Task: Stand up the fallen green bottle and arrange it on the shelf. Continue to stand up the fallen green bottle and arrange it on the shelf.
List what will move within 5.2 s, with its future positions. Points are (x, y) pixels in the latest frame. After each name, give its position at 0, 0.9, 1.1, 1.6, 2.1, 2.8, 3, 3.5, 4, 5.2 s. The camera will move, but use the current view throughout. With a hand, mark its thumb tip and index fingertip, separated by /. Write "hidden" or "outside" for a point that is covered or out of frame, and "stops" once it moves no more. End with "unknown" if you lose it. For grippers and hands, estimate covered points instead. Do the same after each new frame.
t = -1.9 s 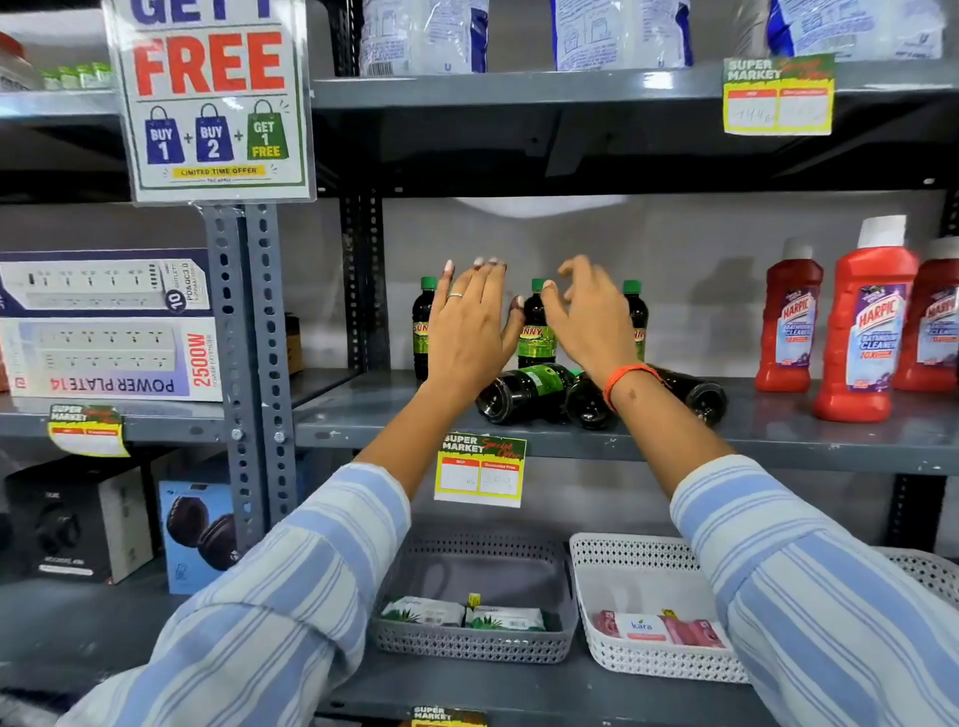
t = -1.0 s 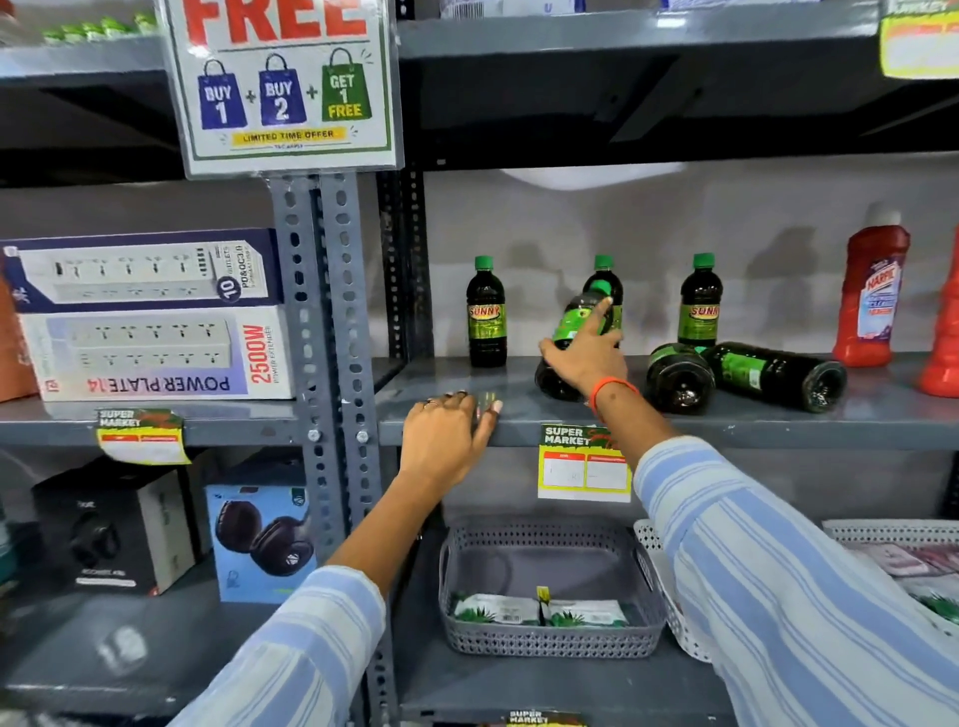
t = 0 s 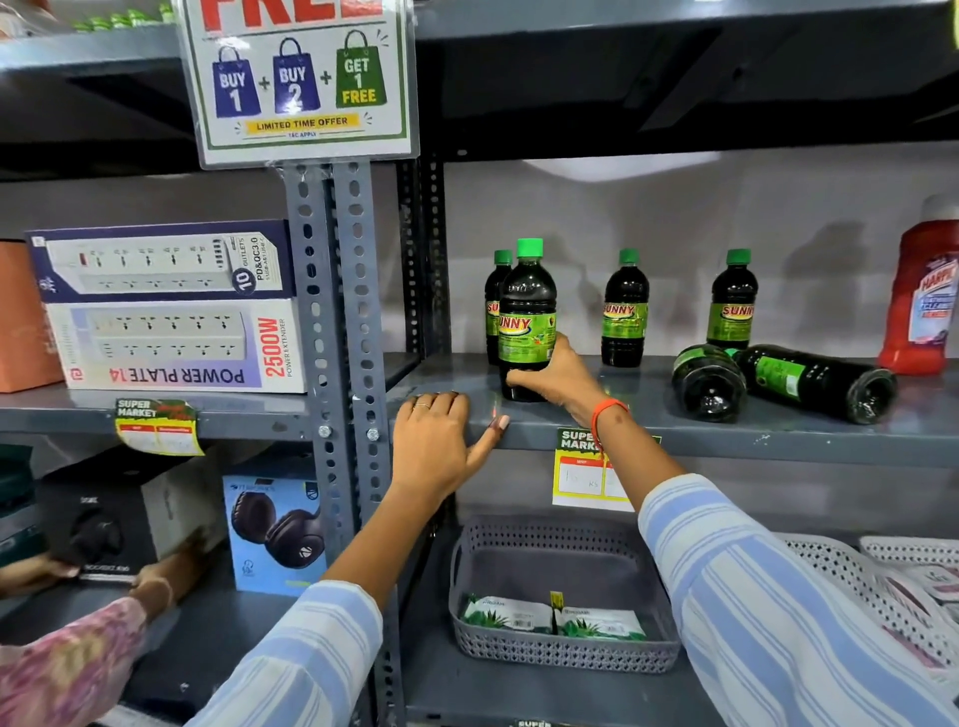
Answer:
dark green Sunny bottle: (526, 322) (499, 327) stops
dark green Sunny bottle: (707, 381) (707, 381) (707, 381) (689, 385) (680, 354) (663, 324) (658, 324) (660, 324) (663, 325) (669, 329)
dark green Sunny bottle: (814, 382) (814, 382) (814, 382) (814, 382) (814, 382) (814, 382) (814, 382) (814, 382) (814, 382) (805, 335)
left hand: (497, 414)/(456, 420) (496, 412)/(453, 424) (495, 410)/(448, 378) (609, 420)/(568, 367) (645, 408)/(613, 434) (647, 406)/(609, 429) (643, 407)/(610, 429) (638, 406)/(608, 425) (637, 406)/(607, 422) (760, 445)/(731, 385)
right hand: (498, 381)/(537, 346) (482, 391)/(492, 364) (506, 333)/(523, 337) (665, 356)/(695, 356) (669, 336)/(721, 336) (635, 368)/(702, 325) (639, 370)/(679, 338) (638, 374)/(653, 352) (654, 378)/(655, 359) (784, 348)/(827, 339)

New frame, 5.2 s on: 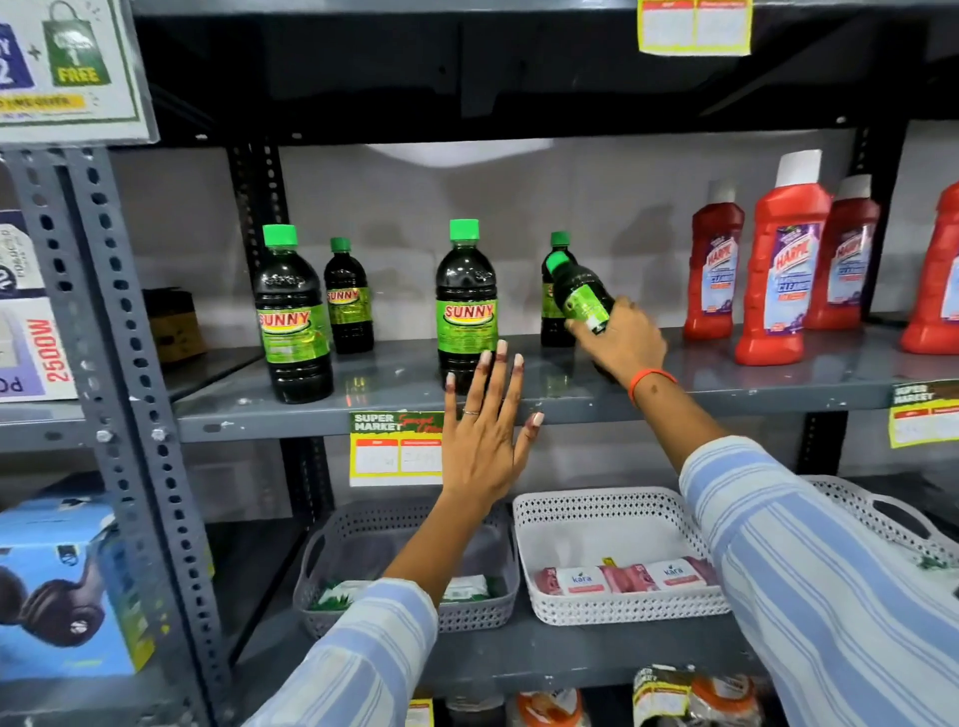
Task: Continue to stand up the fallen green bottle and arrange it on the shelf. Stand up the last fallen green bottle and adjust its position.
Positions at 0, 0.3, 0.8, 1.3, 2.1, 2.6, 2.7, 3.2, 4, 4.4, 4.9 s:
dark green Sunny bottle: (590, 310) (597, 302) (599, 300) (598, 300) (609, 306) (618, 305) stops
left hand: (536, 412)/(515, 360) (558, 415)/(538, 371) (561, 416)/(535, 384) (561, 418)/(534, 389) (599, 372)/(562, 372) (626, 362)/(598, 353) (626, 362)/(597, 353) (563, 344)/(509, 300) (485, 368)/(458, 352) (481, 370)/(450, 351) (334, 375)/(280, 355)
right hand: (570, 322)/(610, 312) (575, 327)/(600, 311) (574, 342)/(609, 328) (562, 355)/(599, 333) (627, 295)/(601, 313) (642, 302)/(622, 321) (641, 303)/(621, 324) (604, 309)/(617, 281) (487, 323)/(486, 332) (477, 331)/(492, 320) (330, 344)/(343, 342)

